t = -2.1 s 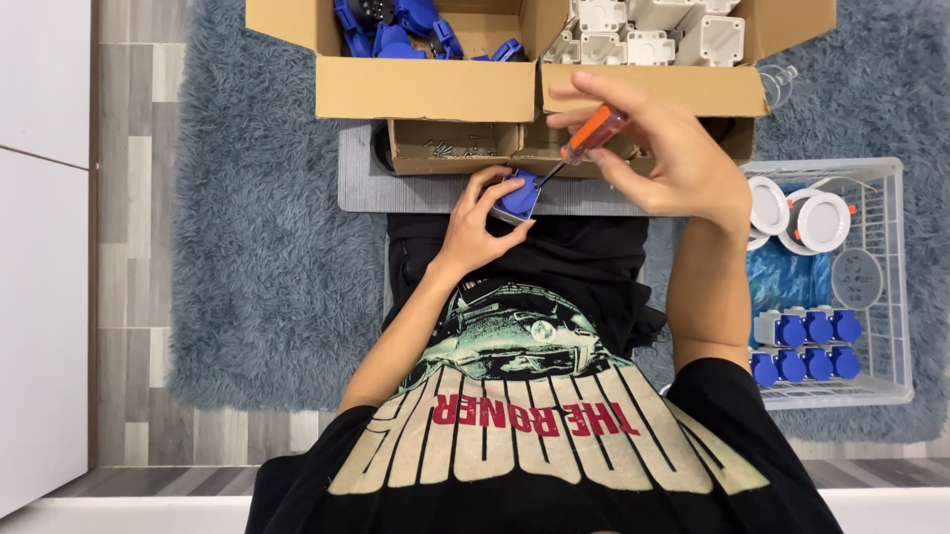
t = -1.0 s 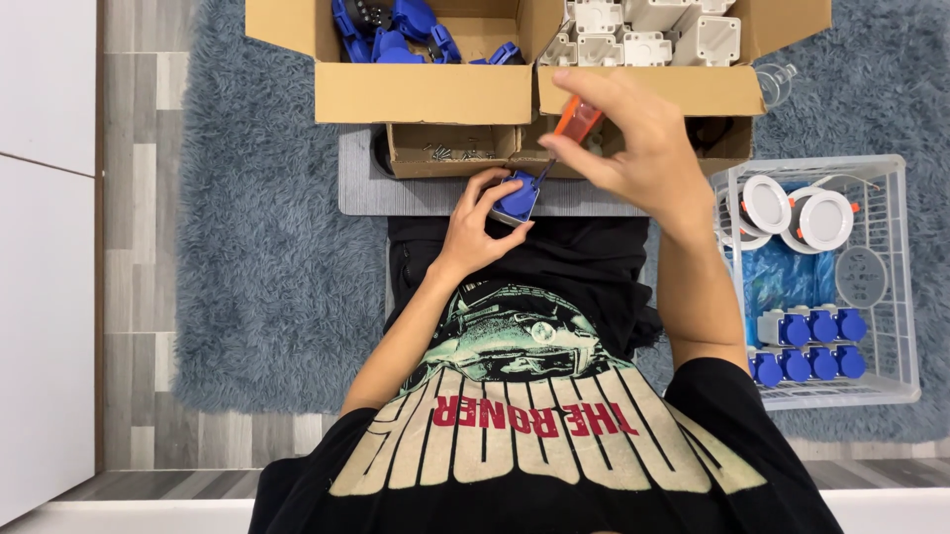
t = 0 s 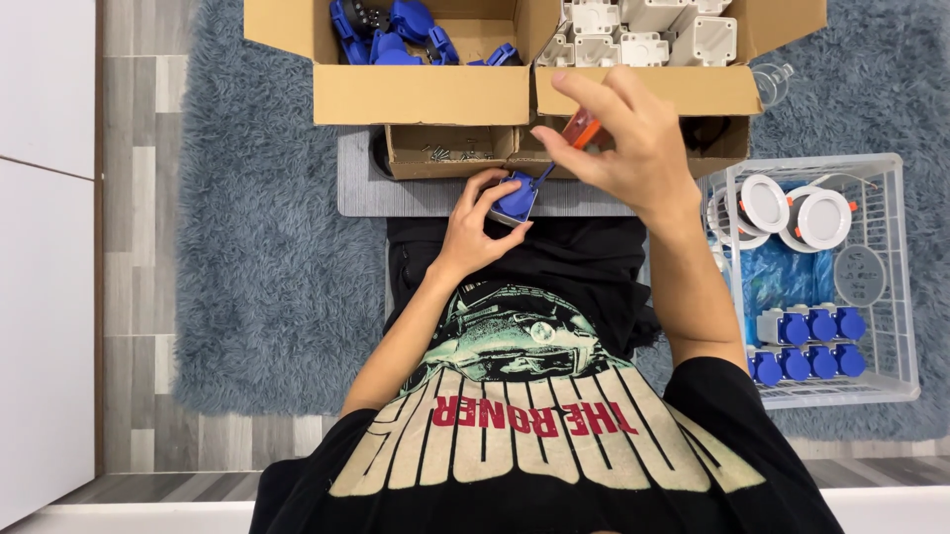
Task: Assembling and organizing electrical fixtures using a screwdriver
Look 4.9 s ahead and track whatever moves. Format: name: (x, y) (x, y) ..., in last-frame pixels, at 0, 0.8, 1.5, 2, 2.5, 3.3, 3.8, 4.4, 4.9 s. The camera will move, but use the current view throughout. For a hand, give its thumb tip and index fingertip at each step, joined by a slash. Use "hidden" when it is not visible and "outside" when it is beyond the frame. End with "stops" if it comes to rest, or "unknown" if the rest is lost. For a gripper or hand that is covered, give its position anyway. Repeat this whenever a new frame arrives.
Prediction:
orange-handled screwdriver: (572, 139) (570, 136) (573, 129) (537, 136) (594, 144) (611, 172) (607, 174) (619, 175) (637, 176)
small metal screw: hidden hidden hidden hidden (458, 144) (465, 181) (465, 185) (489, 205) (526, 215)
left hand: (526, 226)/(517, 185) (530, 227)/(515, 188) (514, 228)/(510, 191) (513, 213)/(499, 195) (457, 181)/(443, 161) (460, 187)/(463, 170) (457, 193)/(462, 180) (483, 210)/(490, 203) (508, 228)/(511, 199)
right hand: (542, 128)/(557, 78) (550, 151)/(574, 73) (571, 134)/(613, 93) (535, 141)/(560, 113) (626, 142)/(673, 119) (658, 167)/(699, 145) (652, 170)/(695, 149) (649, 169)/(700, 128) (668, 162)/(733, 116)

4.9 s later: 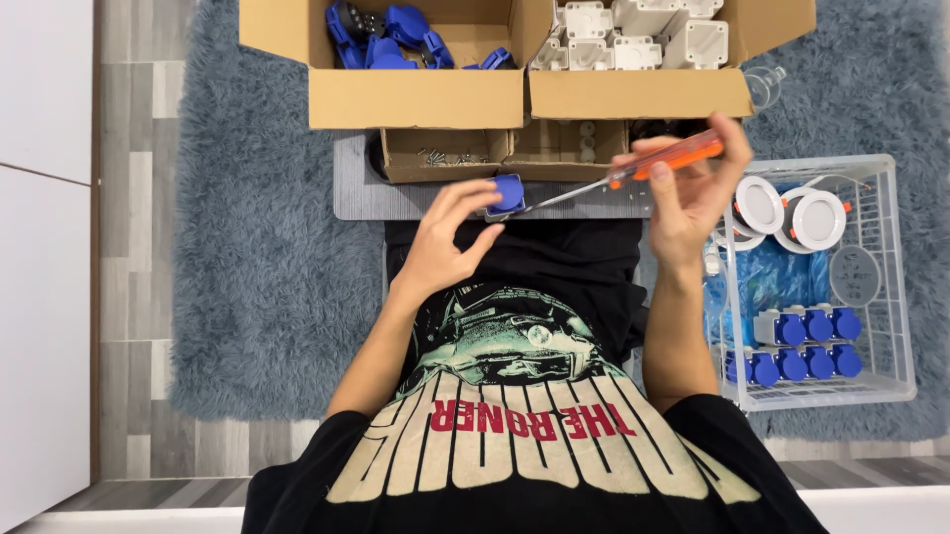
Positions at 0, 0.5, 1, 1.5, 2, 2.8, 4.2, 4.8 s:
orange-handled screwdriver: (631, 172) (649, 141) (602, 128) (561, 139) (560, 130) (562, 128) (553, 154) (543, 149)
small metal screw: (520, 212) (531, 178) (526, 179) (513, 189) stops
left hand: (501, 225)/(504, 196) (520, 223)/(514, 188) (521, 221)/(517, 177) (520, 228)/(519, 185) stops
right hand: (662, 158)/(727, 112) (673, 122)/(751, 97) (605, 121)/(648, 63) (566, 144)/(576, 81) (538, 126)/(572, 65) (545, 131)/(552, 65) (551, 172)/(528, 103) (542, 163)/(521, 91)

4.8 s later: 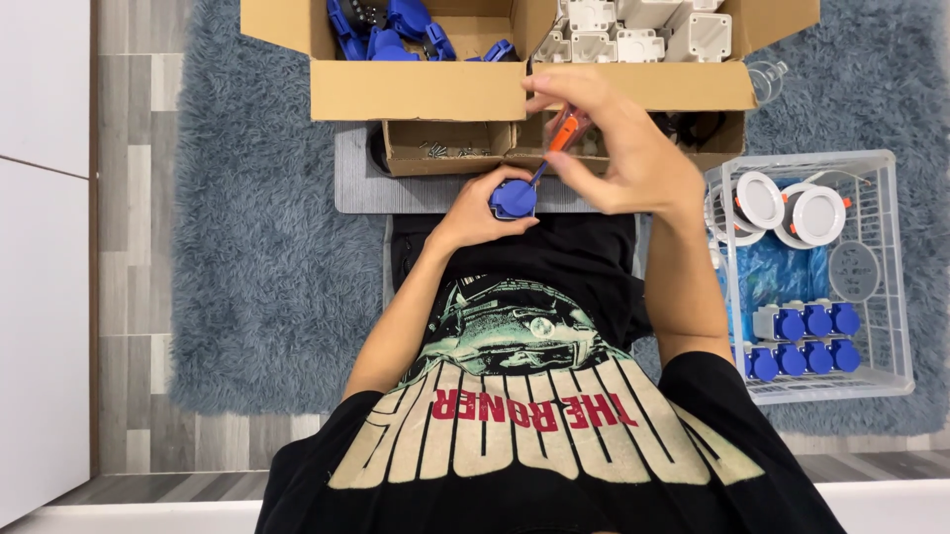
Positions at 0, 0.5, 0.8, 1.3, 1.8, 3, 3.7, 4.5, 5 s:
orange-handled screwdriver: (558, 141) (573, 135) (568, 141) (584, 145) (579, 159) (572, 144) (565, 145) (570, 146) (574, 144)
right hand: (556, 156)/(538, 83) (531, 135)/(563, 82) (568, 153)/(552, 84) (533, 153)/(573, 88) (587, 171)/(564, 108) (542, 140)/(573, 83) (542, 137)/(566, 85) (545, 137)/(584, 83) (553, 143)/(590, 90)

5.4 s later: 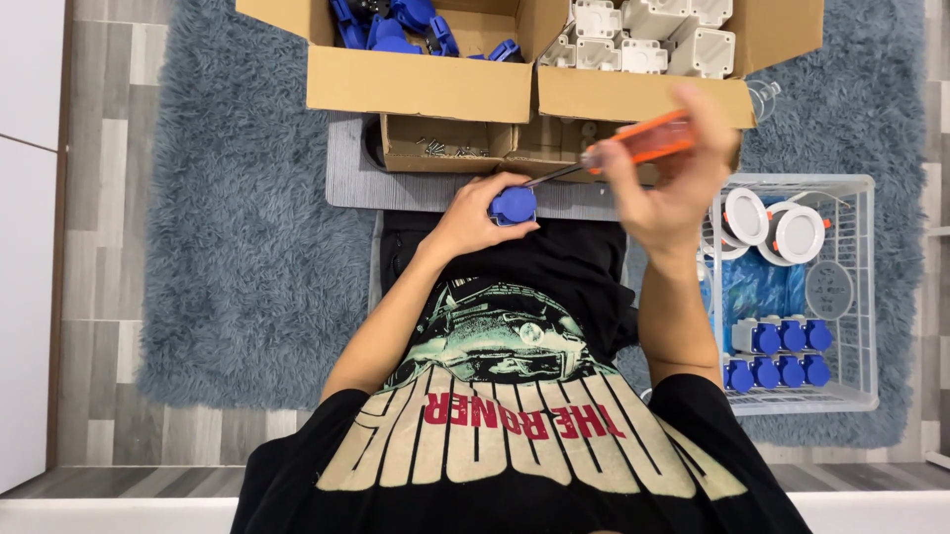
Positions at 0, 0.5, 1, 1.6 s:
orange-handled screwdriver: (616, 151) (573, 133) (546, 134) (557, 140)
left hand: (529, 229)/(526, 184) (534, 233)/(518, 181) (526, 234)/(506, 182) (521, 222)/(485, 175)
right hand: (609, 139)/(677, 89) (576, 130)/(628, 102) (547, 137)/(581, 112) (567, 144)/(609, 119)

